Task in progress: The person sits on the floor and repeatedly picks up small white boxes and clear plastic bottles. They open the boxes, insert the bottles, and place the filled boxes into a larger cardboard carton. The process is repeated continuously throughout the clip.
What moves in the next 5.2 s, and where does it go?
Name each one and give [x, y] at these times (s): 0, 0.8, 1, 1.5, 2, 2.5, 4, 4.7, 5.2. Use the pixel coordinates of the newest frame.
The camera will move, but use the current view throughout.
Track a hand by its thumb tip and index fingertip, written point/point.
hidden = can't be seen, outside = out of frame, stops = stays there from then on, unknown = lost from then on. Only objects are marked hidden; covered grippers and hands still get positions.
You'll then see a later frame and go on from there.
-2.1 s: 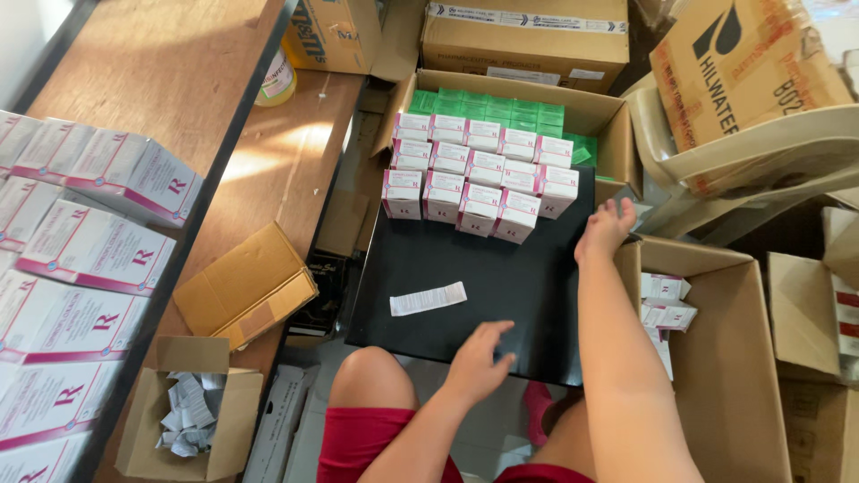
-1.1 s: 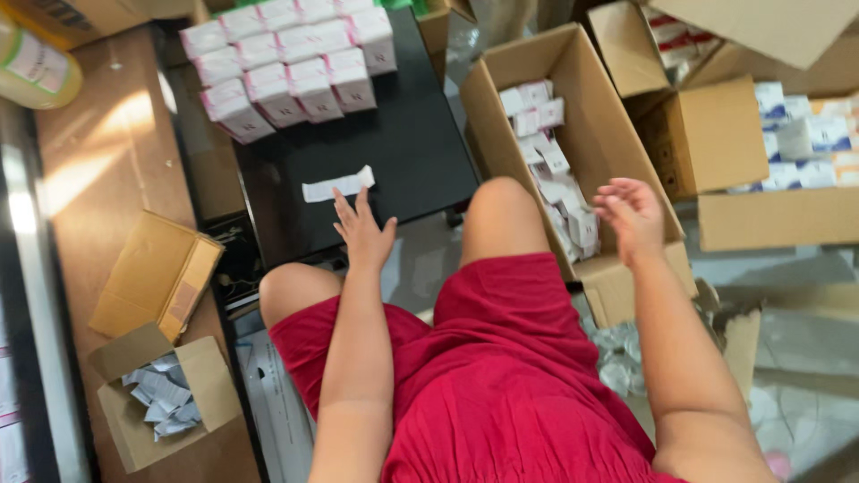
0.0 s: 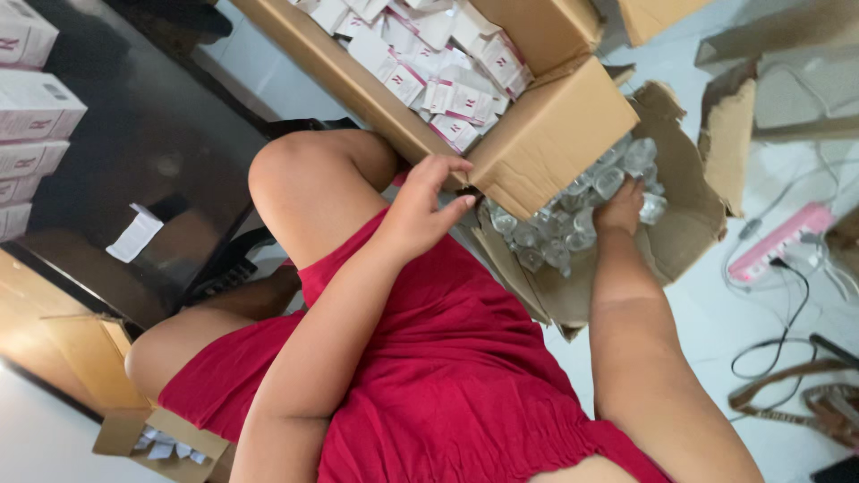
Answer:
clear plastic bottle: hidden hidden hidden hidden hidden [627, 79] [143, 228] [149, 231] [136, 226]
white and pink medicine box: hidden hidden hidden hidden hidden hidden [475, 58] [482, 60] [427, 7]
left hand: [469, 203]/[466, 169] [475, 211]/[475, 181] [472, 214]/[468, 181] [460, 208]/[456, 175] [471, 204]/[470, 176] [432, 216]/[394, 165] [182, 218]/[130, 242] [185, 226]/[140, 248] [181, 217]/[122, 242]
right hand: [597, 199]/[635, 166] [558, 220]/[594, 195] [538, 214]/[557, 194] [516, 189]/[523, 168] [513, 184]/[523, 174] [640, 85]/[649, 73] [475, 100]/[476, 69] [476, 113]/[482, 92] [434, 55]/[434, 22]

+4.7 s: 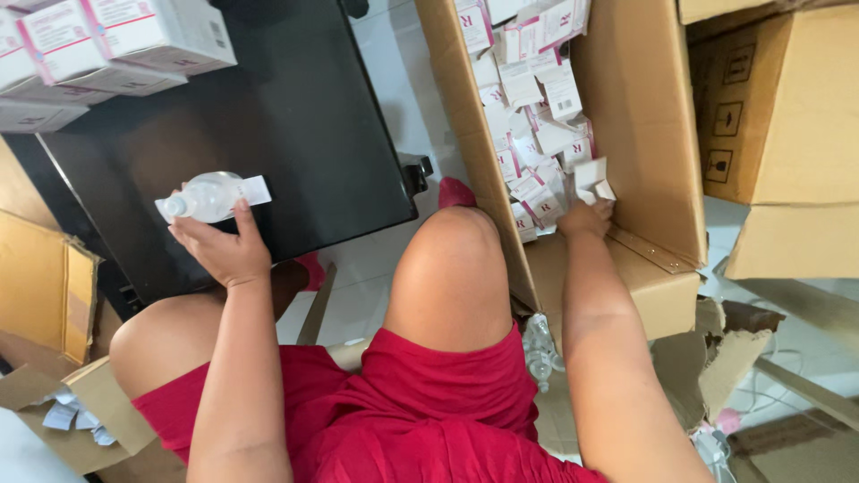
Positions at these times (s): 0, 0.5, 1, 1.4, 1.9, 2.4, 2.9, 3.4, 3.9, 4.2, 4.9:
clear plastic bottle: [208, 197] [206, 197] [124, 254] [124, 254] [124, 254] [124, 254] [124, 254] [124, 254] [124, 254] [124, 254] [157, 211]
white and pink medicine box: [591, 184] [607, 151] [297, 323] [211, 365] [241, 357] [227, 356] [187, 336] [157, 384] [228, 314] [104, 295] [114, 266]
left hand: [243, 200]/[176, 196] [251, 197]/[168, 191] [236, 312]/[161, 254] [217, 317]/[213, 248] [229, 310]/[266, 249] [231, 295]/[289, 268] [211, 348]/[211, 261] [216, 372]/[200, 261] [296, 323]/[209, 244] [195, 267]/[85, 292] [212, 238]/[85, 255]
right hand: [555, 223]/[569, 206] [583, 187]/[603, 161] [369, 338]/[378, 290] [300, 395]/[274, 405] [284, 344]/[256, 307] [279, 356]/[242, 332] [269, 442]/[243, 446] [273, 370]/[248, 392] [320, 290]/[306, 279] [327, 315]/[310, 291] [220, 195]/[214, 111]

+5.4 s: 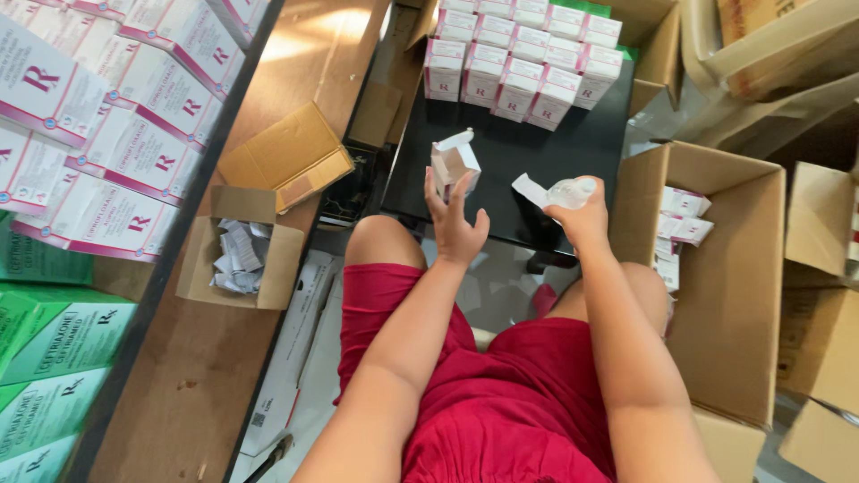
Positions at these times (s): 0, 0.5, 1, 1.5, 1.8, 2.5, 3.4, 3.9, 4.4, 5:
folded white paper leaflet: [542, 197] [492, 229] [499, 244] [509, 231] [503, 231] [519, 238] [496, 238] [482, 200] [488, 191] hidden
clear plastic bottle: [569, 195] [533, 236] [524, 248] [516, 227] [509, 224] [524, 233] [501, 231] [488, 193] [493, 187] [499, 183]
white and pink medicine box: [455, 166] [451, 176] [451, 176] [451, 176] [451, 176] [451, 176] [465, 177] [480, 178] [492, 189] [494, 192]
left hand: [480, 211]/[466, 176] [494, 227]/[499, 214] [497, 244]/[510, 225] [513, 249]/[499, 206] [508, 247]/[490, 205] [518, 257]/[512, 218] [473, 204]/[458, 171] [495, 209]/[487, 185] [498, 209]/[475, 183] [501, 215]/[480, 198]
right hand: [548, 210]/[577, 184] [514, 250]/[530, 212] [509, 259]/[516, 224] [524, 234]/[526, 215] [530, 230]/[522, 225] [517, 241]/[517, 226] [506, 249]/[501, 224] [487, 213]/[494, 186] [485, 206]/[515, 173] [492, 212]/[521, 174]

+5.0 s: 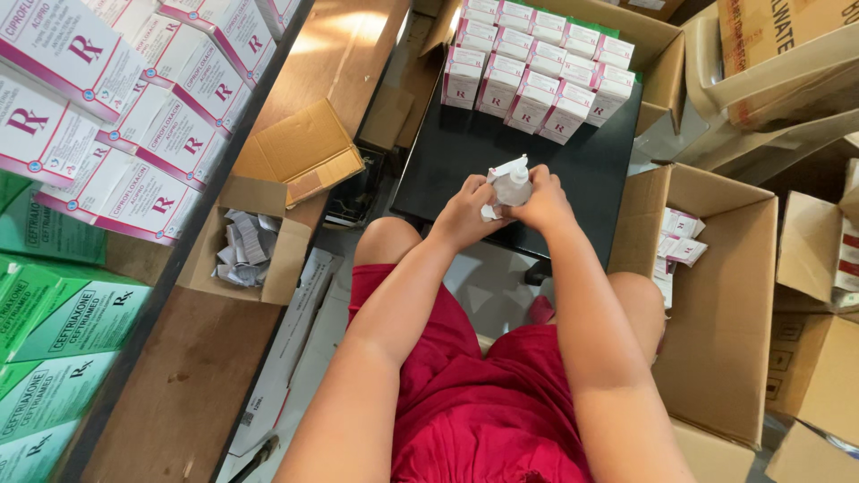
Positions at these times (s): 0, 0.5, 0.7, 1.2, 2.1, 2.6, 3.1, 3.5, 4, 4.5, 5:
white and pink medicine box: [505, 196] [505, 197] [510, 198] [509, 194] [505, 192] [503, 194] [501, 190] [504, 185] [560, 180] [588, 129] [584, 133]
left hand: [510, 219]/[490, 200] [500, 221]/[485, 204] [496, 218]/[488, 197] [497, 218]/[497, 197] [497, 214]/[488, 189] [488, 206]/[490, 200] [493, 205]/[485, 183] [487, 206]/[485, 198] [484, 209]/[490, 194] [489, 210]/[493, 198] [482, 203]/[488, 195]
right hand: [499, 216]/[530, 180] [499, 227]/[525, 184] [494, 220]/[536, 176] [503, 221]/[504, 202] [517, 192]/[519, 177] [514, 197]/[513, 176] [510, 197]/[510, 184] [494, 211]/[508, 193] [563, 198]/[572, 170] [577, 145]/[591, 120] [615, 247]/[619, 218]

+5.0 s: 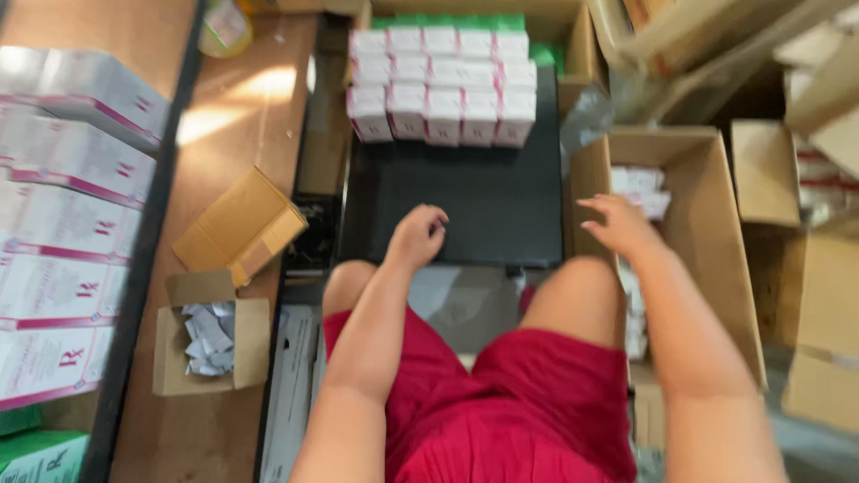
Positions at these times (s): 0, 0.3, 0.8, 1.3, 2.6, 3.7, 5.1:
left hand: [440, 228]/[443, 219] [463, 261]/[467, 258] [699, 394]/[709, 387] [681, 387]/[686, 369] [685, 383]/[687, 368] [533, 221]/[512, 193] [512, 219]/[484, 195]
right hand: [584, 229]/[579, 200] [739, 349]/[743, 342] outside [589, 445]/[604, 437] [664, 479]/[662, 479] [642, 359]/[656, 339] [702, 222]/[699, 214]

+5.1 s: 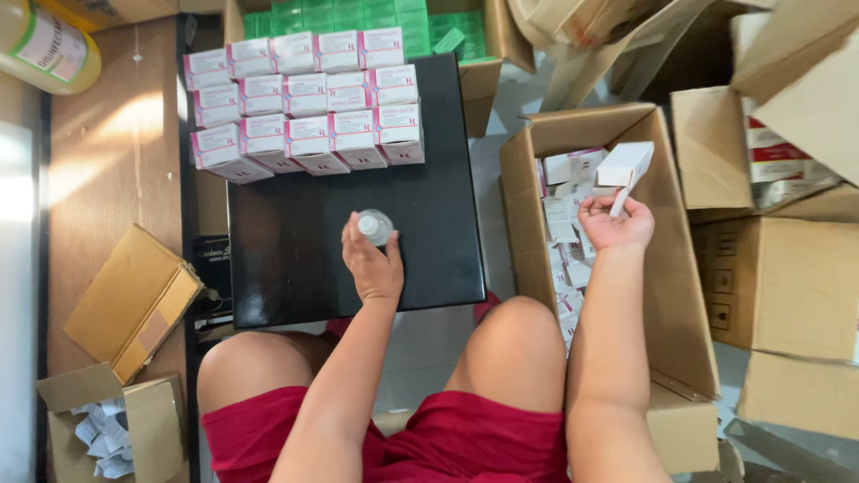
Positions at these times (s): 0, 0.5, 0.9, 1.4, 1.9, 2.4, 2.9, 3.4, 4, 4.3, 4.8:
clear plastic bottle: [374, 228] [356, 239] stops
white and pink medicine box: [625, 166] [425, 300] [390, 322] [397, 316] [397, 310] [392, 310] [395, 294] [381, 340] [369, 323] [374, 323] [389, 302]
left hand: [395, 235]/[351, 215] [371, 328]/[335, 271] [398, 364]/[331, 347] [409, 371]/[366, 366] [406, 373]/[379, 359] [383, 355]/[355, 322] [351, 328]/[348, 286] [347, 304]/[385, 297] [384, 340]/[365, 283] [367, 333]/[370, 283] [370, 310]/[364, 283]
right hand: [625, 197]/[621, 188] [483, 279]/[458, 299] [450, 260]/[409, 274] [427, 291]/[395, 286] [426, 288]/[397, 280] [416, 310]/[397, 276] [405, 322]/[412, 273] [363, 391]/[367, 356] [366, 365]/[364, 351] [369, 360]/[367, 317] [387, 336]/[388, 313]

